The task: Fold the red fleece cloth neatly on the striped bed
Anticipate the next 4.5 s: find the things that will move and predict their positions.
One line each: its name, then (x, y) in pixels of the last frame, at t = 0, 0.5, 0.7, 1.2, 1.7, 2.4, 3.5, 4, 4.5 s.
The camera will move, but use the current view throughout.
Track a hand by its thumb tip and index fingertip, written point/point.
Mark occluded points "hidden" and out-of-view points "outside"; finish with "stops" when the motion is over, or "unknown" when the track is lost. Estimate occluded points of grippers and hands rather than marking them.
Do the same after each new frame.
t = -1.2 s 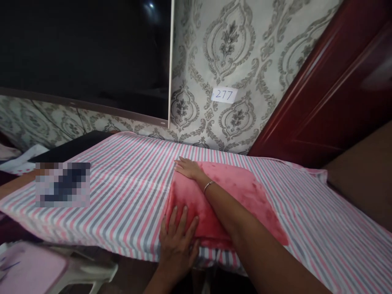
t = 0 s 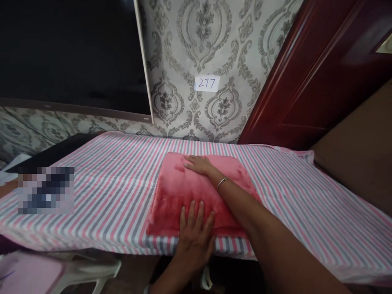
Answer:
folded red fleece cloth: (203, 193) (203, 193) (203, 193) (203, 193) (203, 193) (203, 193) (205, 192) (205, 192) (205, 184)
left hand: (216, 235)/(215, 212) (212, 231)/(214, 210) (216, 226)/(220, 206) (237, 233)/(245, 213) (243, 235)/(245, 213) (198, 214)/(197, 195) unknown
right hand: (183, 165)/(184, 157) (189, 161)/(189, 151) (207, 168)/(204, 159) (211, 171)/(210, 160) (211, 162)/(211, 155) (246, 192)/(242, 180) (254, 202)/(249, 185) (256, 201)/(244, 191) (256, 182)/(249, 167)

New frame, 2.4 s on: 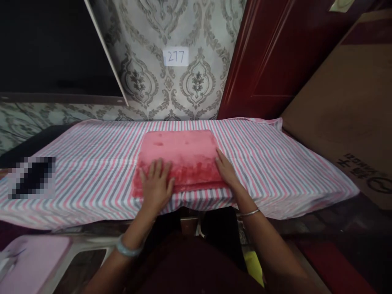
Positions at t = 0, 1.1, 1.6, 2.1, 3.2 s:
folded red fleece cloth: (180, 159) (179, 160) (178, 160) (177, 153) (190, 159)
right hand: (215, 157)/(215, 149) (217, 161)/(218, 151) (220, 161)/(214, 156) (218, 145)/(217, 136) (222, 174)/(221, 175)

